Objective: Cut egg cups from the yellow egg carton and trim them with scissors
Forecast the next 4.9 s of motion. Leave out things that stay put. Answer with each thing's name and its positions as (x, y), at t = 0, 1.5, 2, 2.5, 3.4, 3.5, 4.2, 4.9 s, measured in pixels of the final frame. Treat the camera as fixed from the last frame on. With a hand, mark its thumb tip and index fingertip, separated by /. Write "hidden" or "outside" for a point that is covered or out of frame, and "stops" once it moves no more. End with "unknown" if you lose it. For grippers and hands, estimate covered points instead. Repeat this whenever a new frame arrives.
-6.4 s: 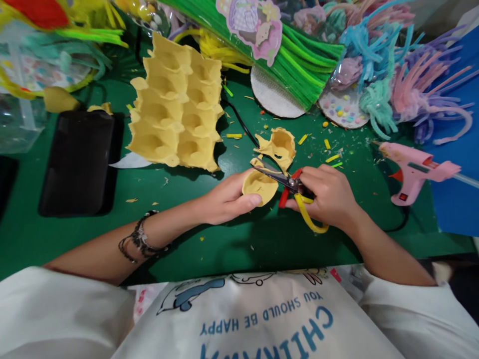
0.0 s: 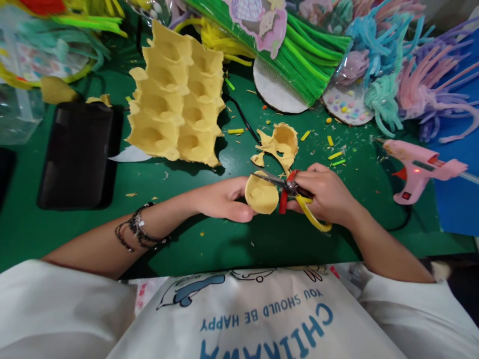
red and yellow handled scissors: (291, 187) (292, 183) (295, 186) (295, 185) (299, 171) stops
trimmed yellow egg cup: (262, 193) (261, 186) (261, 187) (261, 189) (251, 159) (253, 158) (256, 164) (260, 167)
left hand: (268, 220)/(256, 211) (268, 190)/(251, 209) (266, 191)/(248, 207) (265, 186)/(245, 208) (268, 173)/(265, 150) (268, 172)/(266, 151) (266, 180)/(274, 122) (266, 181)/(283, 140)
right hand: (280, 199)/(301, 199) (284, 197)/(300, 197) (284, 203)/(298, 196) (284, 200)/(300, 196) (285, 183)/(300, 186) (283, 186)/(299, 185) (284, 184)/(297, 182) (286, 184)/(304, 189)

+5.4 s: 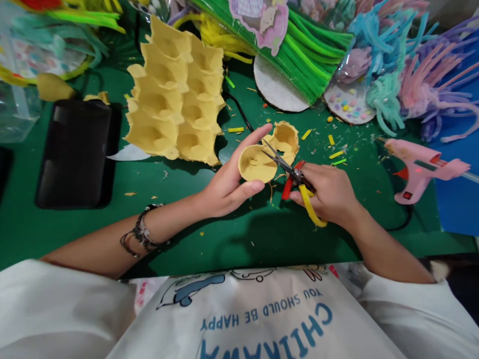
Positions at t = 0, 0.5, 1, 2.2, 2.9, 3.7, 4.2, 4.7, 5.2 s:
red and yellow handled scissors: (296, 177) (296, 176) (307, 167) (316, 153) (316, 154) (308, 150) (312, 153) (316, 151) (316, 151)
trimmed yellow egg cup: (257, 165) (261, 166) (264, 168) (268, 179) (265, 180) (208, 164) outside outside hidden
small yellow egg cup: (55, 87) (55, 87) (55, 87) (55, 87) (55, 87) (55, 87) (23, 73) (3, 65) hidden
left hand: (265, 187)/(271, 132) (275, 190)/(276, 129) (264, 179)/(282, 155) (271, 194)/(279, 166) (276, 196)/(262, 172) (203, 177)/(224, 171) (42, 65)/(35, 73) (48, 71)/(44, 85) unknown
right hand: (281, 189)/(297, 187) (281, 191)/(295, 187) (293, 181)/(300, 175) (302, 162)/(312, 167) (303, 162)/(310, 165) (309, 158)/(313, 149) (323, 151)/(322, 149) (320, 148)/(318, 147) unknown

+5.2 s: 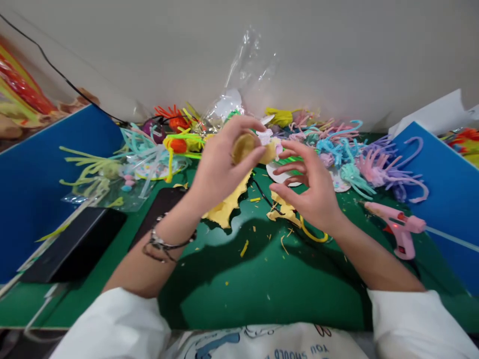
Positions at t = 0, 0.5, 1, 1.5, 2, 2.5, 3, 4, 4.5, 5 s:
red and yellow handled scissors: (307, 225) (307, 225) (307, 225) (307, 225) (307, 225) (307, 225) (307, 225) (307, 225) (307, 225) (304, 212)
trimmed yellow egg cup: (244, 149) (279, 155) (280, 150) (281, 152) (271, 143) (230, 122) (257, 139) (277, 160) hidden hidden
small yellow egg cup: (267, 153) (289, 154) (297, 151) (297, 153) (303, 148) (289, 183) (289, 183) (289, 183) (289, 183) hidden
jagged yellow egg carton piece: (283, 203) (283, 203) (283, 203) (283, 203) (283, 203) (283, 203) (283, 203) (283, 203) (283, 203) (284, 191)
left hand: (261, 145)/(263, 129) (296, 163)/(297, 146) (290, 162)/(308, 130) (291, 160)/(305, 140) (272, 131)/(286, 125) (217, 116)/(246, 109) (247, 130)/(271, 131) (274, 150)/(286, 154) (265, 196)/(272, 182) (275, 188)/(286, 183)
right hand: (269, 183)/(277, 146) (291, 163)/(294, 153) (300, 159)/(300, 147) (300, 161)/(301, 149) (305, 156)/(305, 144) (290, 172)/(289, 164) (268, 214)/(262, 210) (275, 216)/(274, 213) (328, 237)/(329, 228) (316, 218)/(315, 209)

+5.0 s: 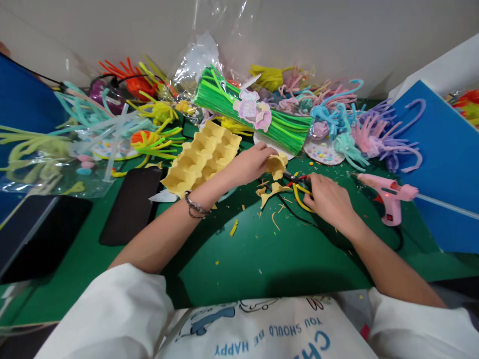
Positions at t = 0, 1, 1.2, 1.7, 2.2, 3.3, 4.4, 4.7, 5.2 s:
red and yellow handled scissors: (297, 186) (309, 182) (309, 184) (307, 185) (307, 184) (302, 187) (295, 193) (293, 195) (292, 196)
jagged yellow egg carton piece: (275, 166) (283, 154) (288, 161) (287, 164) (285, 164) (280, 170) (276, 180) (272, 180) (268, 182)
left hand: (265, 162)/(277, 157) (282, 167)/(284, 149) (284, 173)/(288, 158) (281, 174)/(286, 172) (280, 174)/(276, 187) (278, 174)/(281, 172) (269, 187)/(265, 193) (265, 187)/(253, 193) (261, 187)/(253, 190)
right hand: (309, 193)/(308, 183) (301, 196)/(307, 189) (300, 196)/(308, 189) (301, 191)/(310, 194) (302, 189)/(311, 191) (298, 194)/(309, 197) (291, 199)/(305, 193) (291, 202)/(306, 201) (290, 203)/(304, 202)

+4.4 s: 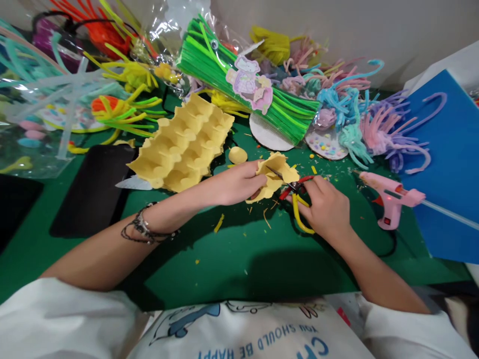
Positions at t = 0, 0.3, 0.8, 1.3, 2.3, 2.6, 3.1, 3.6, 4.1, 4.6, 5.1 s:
red and yellow handled scissors: (293, 190) (291, 193) (290, 193) (295, 190) (297, 195) (296, 198) (292, 199) (295, 207) (296, 193) (296, 196) (298, 197)
jagged yellow egg carton piece: (273, 175) (269, 174) (264, 175) (276, 160) (276, 169) (271, 168) (277, 179) (270, 182) (281, 171) (281, 177) (275, 169)
left hand: (264, 181)/(258, 187) (259, 180)/(243, 187) (254, 180)/(244, 184) (285, 180)/(272, 190) (278, 183)/(258, 205) (264, 181)/(241, 200) (275, 200)/(252, 214) (269, 190)/(243, 207) (275, 182)/(268, 189) (273, 191)/(264, 195) (268, 175)/(254, 181)
right hand: (287, 195)/(302, 189) (287, 198)/(303, 198) (286, 199)/(300, 198) (287, 194)/(300, 203) (291, 198)/(303, 201) (290, 199)/(303, 204) (283, 203)/(295, 195) (285, 209)/(304, 214) (285, 199)/(299, 199) (286, 206)/(300, 202) (286, 205)/(302, 209)

